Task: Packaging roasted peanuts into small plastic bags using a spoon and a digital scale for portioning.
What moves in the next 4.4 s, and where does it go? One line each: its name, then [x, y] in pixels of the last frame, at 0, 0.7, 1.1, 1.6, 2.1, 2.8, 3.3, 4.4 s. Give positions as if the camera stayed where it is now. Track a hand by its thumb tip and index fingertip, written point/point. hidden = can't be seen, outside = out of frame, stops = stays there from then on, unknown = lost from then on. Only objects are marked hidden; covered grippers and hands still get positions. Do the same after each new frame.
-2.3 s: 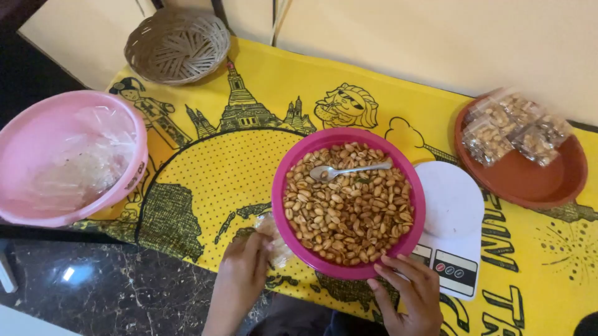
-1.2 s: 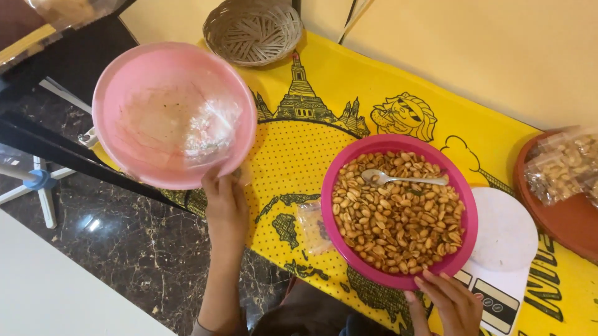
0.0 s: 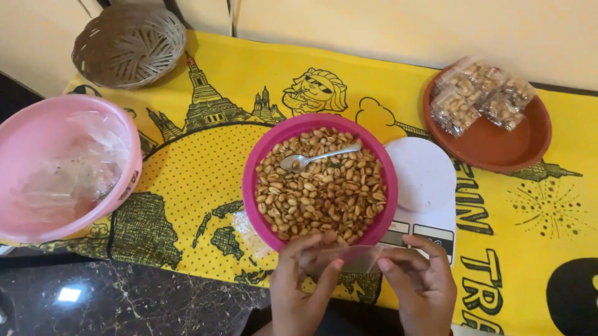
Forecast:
small clear plastic bag: [344, 259] [390, 252] [389, 252] [376, 261] [371, 267] [361, 264] [332, 263] [297, 241]
left hand: [339, 262]/[319, 235] [383, 284]/[375, 271] [370, 275]/[372, 270] [365, 281]/[361, 285] [361, 270]/[338, 232] [338, 261]/[338, 262] [343, 292]/[299, 225] [316, 253]/[297, 226]
right hand: [383, 262]/[404, 241] [378, 286]/[408, 275] [378, 287]/[402, 273] [387, 293]/[412, 279] [402, 291]/[407, 289] [386, 277]/[384, 266] [363, 271]/[360, 261] [351, 159]/[356, 157]

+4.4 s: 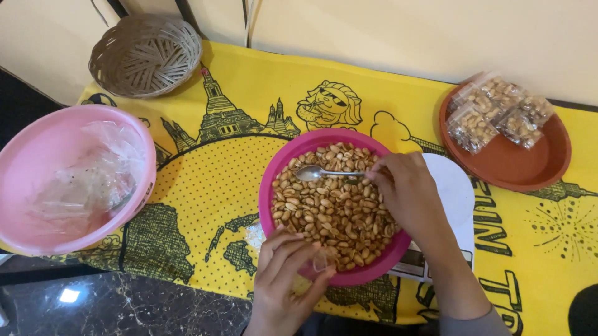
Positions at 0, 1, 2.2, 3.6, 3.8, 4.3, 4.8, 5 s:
metal spoon: [335, 173] [381, 196] [405, 235] [381, 232] [380, 229] [403, 233] [363, 266] [365, 267]
small clear plastic bag: [316, 261] [318, 265] [333, 255] [317, 251] [316, 249] [324, 249] [337, 256] [338, 255]
left hand: [335, 273]/[316, 246] [336, 273]/[320, 249] [352, 263]/[334, 242] [332, 260]/[312, 232] [334, 260]/[310, 230] [343, 258]/[325, 227] [357, 270]/[338, 237] [357, 282]/[331, 229]
right hand: [369, 175]/[374, 174] [396, 199]/[384, 194] [435, 221]/[424, 209] [396, 235]/[386, 236] [400, 225]/[385, 229] [436, 223]/[418, 232] [361, 270]/[354, 269] [370, 270]/[359, 267]

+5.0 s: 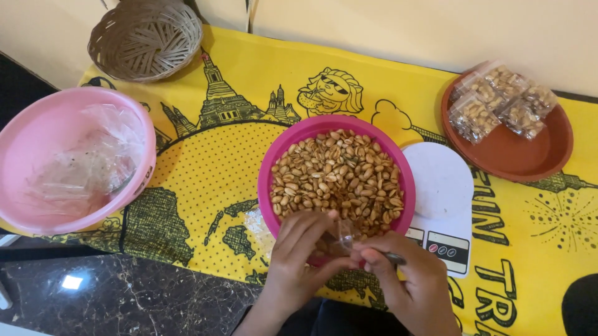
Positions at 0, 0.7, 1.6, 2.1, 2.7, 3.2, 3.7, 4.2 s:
metal spoon: [363, 248] [391, 263] [390, 267] [392, 263] [399, 259] [379, 286] [407, 213] [384, 217]
small clear plastic bag: [336, 239] [339, 242] [345, 248] [352, 254] [350, 252] [324, 290] [315, 282] [299, 260]
left hand: [354, 265]/[330, 212] [329, 252]/[313, 208] [333, 252]/[322, 217] [331, 257]/[327, 226] [324, 250]/[326, 231] [325, 264]/[371, 269] [320, 260]/[346, 263] [284, 225]/[325, 232]
right hand: [367, 252]/[356, 250] [417, 282]/[402, 266] [411, 280]/[393, 268] [429, 277]/[409, 266] [435, 271]/[414, 261] [415, 282]/[390, 285] [440, 222]/[423, 221] [409, 211]/[393, 214]

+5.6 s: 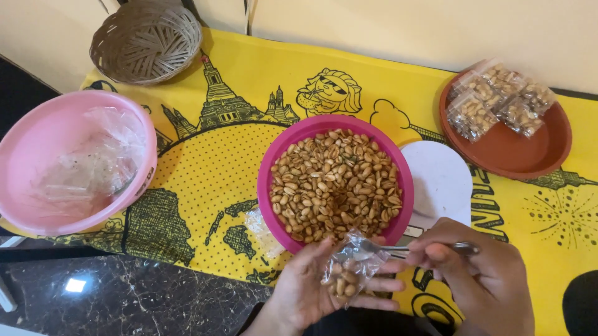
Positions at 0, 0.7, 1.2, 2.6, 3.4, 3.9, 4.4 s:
metal spoon: [400, 249] [399, 252] [397, 275] [385, 220] [407, 218] [375, 236] [395, 225]
small clear plastic bag: [350, 268] [355, 267] [356, 290] [296, 245] [340, 259] stops
left hand: [333, 236]/[387, 247] [343, 271]/[380, 234] [343, 265]/[393, 258] [279, 228]/[310, 210] [332, 235]/[367, 237] [333, 229]/[369, 227] [328, 230]/[370, 230]
right hand: [432, 243]/[412, 251] [435, 242]/[415, 255] [430, 266]/[408, 276] [407, 214]/[390, 219] [445, 197]/[425, 214] [397, 225]/[381, 235] [435, 228]/[413, 228]

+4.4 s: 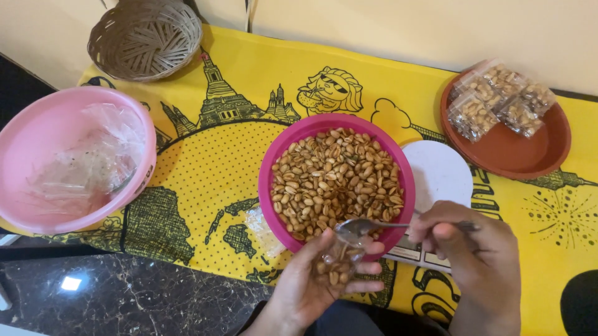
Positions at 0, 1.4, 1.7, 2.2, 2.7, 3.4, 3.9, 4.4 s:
metal spoon: [397, 225] [378, 216] [407, 205] [394, 215] [392, 226] [405, 223] [399, 226] [392, 204]
small clear plastic bag: [337, 259] [290, 234] [316, 243] [330, 244] [335, 249] [337, 250] [336, 251] [281, 228]
left hand: [329, 230]/[371, 229] [274, 216]/[301, 198] [307, 222]/[333, 209] [317, 218]/[351, 216] [323, 221]/[362, 225] [325, 222]/[362, 230] [323, 221]/[364, 226] [260, 206]/[295, 191]
right hand: [437, 229]/[415, 228] [397, 212]/[384, 216] [440, 202]/[426, 208] [423, 217]/[407, 219] [425, 227]/[405, 229] [448, 230]/[430, 227] [436, 232]/[417, 229] [421, 213]/[401, 209]

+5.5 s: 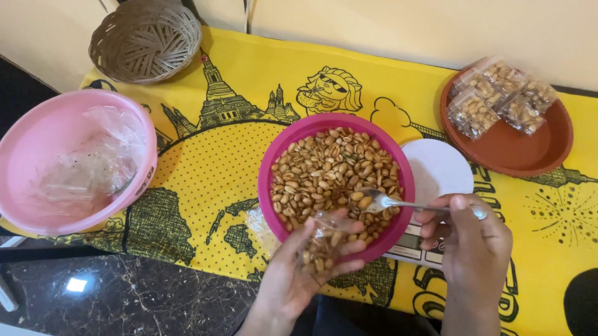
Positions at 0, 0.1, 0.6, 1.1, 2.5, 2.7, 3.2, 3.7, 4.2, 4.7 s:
metal spoon: [416, 206] [412, 212] [405, 231] [413, 237] [413, 232] [393, 200] [370, 208] stops
small clear plastic bag: [324, 244] [333, 247] [338, 252] [341, 255] [343, 258] [338, 255] [346, 263] [369, 276] [404, 283] [447, 183]
left hand: [311, 222]/[347, 212] [322, 224]/[358, 219] [328, 224]/[370, 231] [330, 227]/[376, 238] [349, 252]/[371, 242] [340, 247]/[362, 229] [352, 254]/[363, 246] [387, 283]/[381, 275] [412, 291]/[411, 264] [360, 251]/[367, 244]
right hand: [456, 201]/[435, 206] [454, 206]/[429, 213] [451, 236]/[425, 238] [464, 246]/[434, 243] [463, 238]/[438, 237] [422, 207]/[416, 207] [409, 226]/[407, 213] [385, 291]/[390, 271] [432, 295]/[431, 287] [468, 198]/[471, 191]

